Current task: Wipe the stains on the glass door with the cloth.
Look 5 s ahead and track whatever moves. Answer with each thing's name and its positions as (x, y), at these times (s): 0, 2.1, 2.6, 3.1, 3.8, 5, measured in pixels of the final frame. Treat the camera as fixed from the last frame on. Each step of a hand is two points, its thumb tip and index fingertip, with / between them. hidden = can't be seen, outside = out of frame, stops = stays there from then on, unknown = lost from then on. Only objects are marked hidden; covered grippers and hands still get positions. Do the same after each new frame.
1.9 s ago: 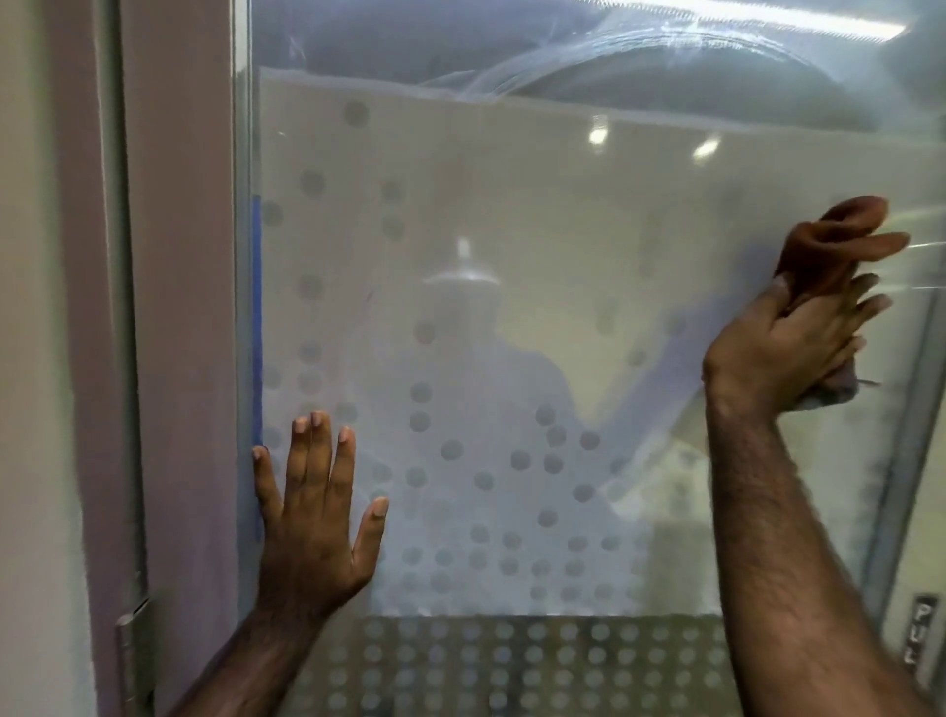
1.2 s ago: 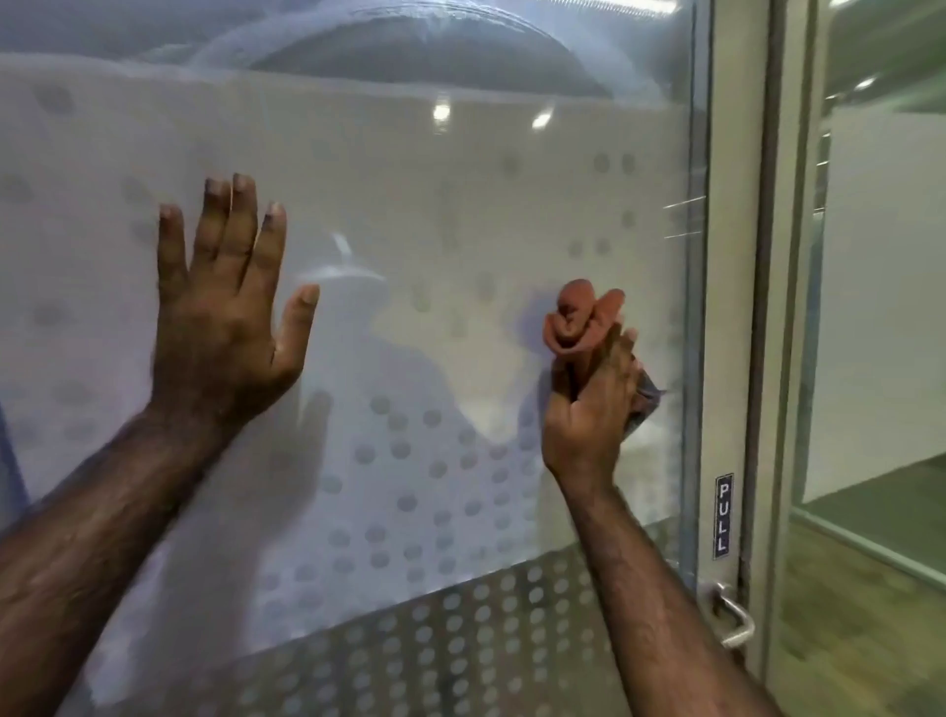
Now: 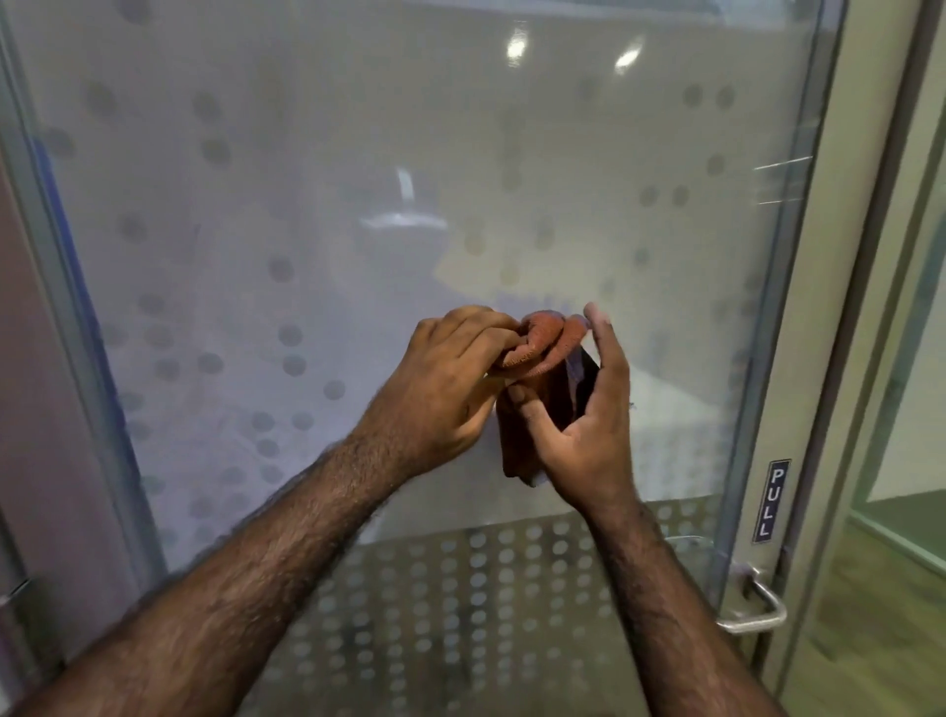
orange cloth with grey-purple edge: (541, 381) (544, 325) (471, 294) (383, 257) (232, 444) (293, 450)
left hand: (494, 378)/(510, 342) (336, 370)/(317, 318) (260, 402)/(187, 352) (214, 449)/(158, 409) (206, 533)/(144, 497) (210, 355)/(165, 276)
right hand: (523, 391)/(595, 312) (534, 340)/(539, 305) unknown

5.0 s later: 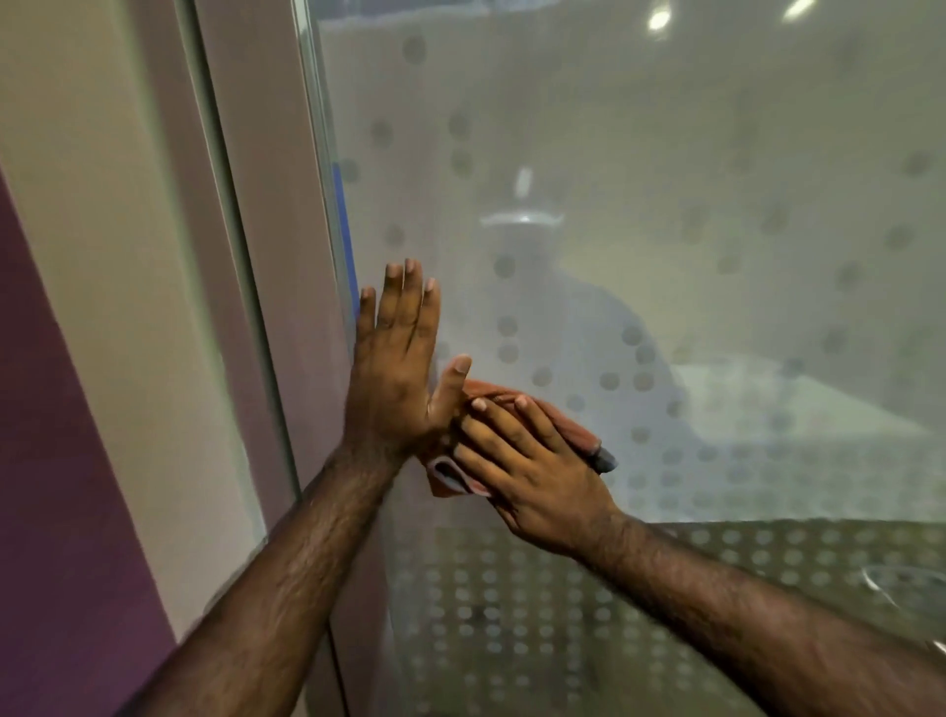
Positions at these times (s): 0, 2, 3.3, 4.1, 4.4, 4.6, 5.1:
orange cloth with grey-purple edge: (506, 432) hidden (879, 648) outside outside outside hidden

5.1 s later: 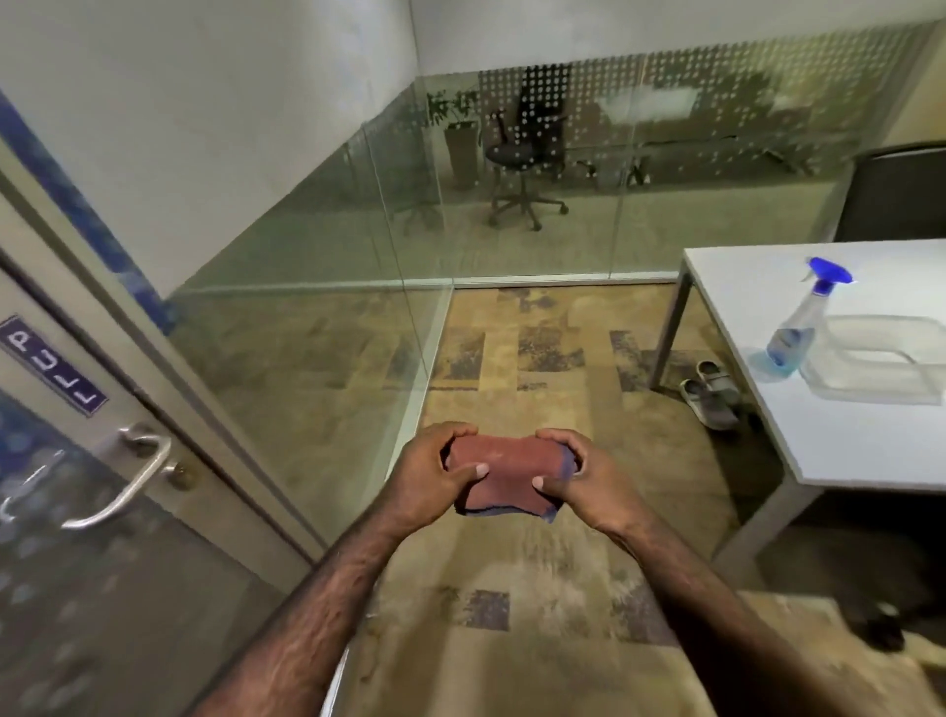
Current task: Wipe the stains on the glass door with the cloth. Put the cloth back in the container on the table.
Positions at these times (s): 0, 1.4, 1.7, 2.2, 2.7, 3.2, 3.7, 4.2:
orange cloth with grey-purple edge: (507, 475) (940, 393) outside outside outside (918, 350) (940, 323) (940, 323)
left hand: (482, 473)/(475, 435) (888, 378)/(882, 394) (937, 364)/(919, 385) outside/(941, 334) (920, 331)/(917, 341) (896, 353)/(889, 364) (910, 313)/(910, 312) (840, 301)/(804, 292)
right hand: (531, 487)/(534, 439) outside outside outside outside/(944, 310) (932, 341)/(926, 336) (887, 318)/(881, 308) (824, 312)/(812, 299)

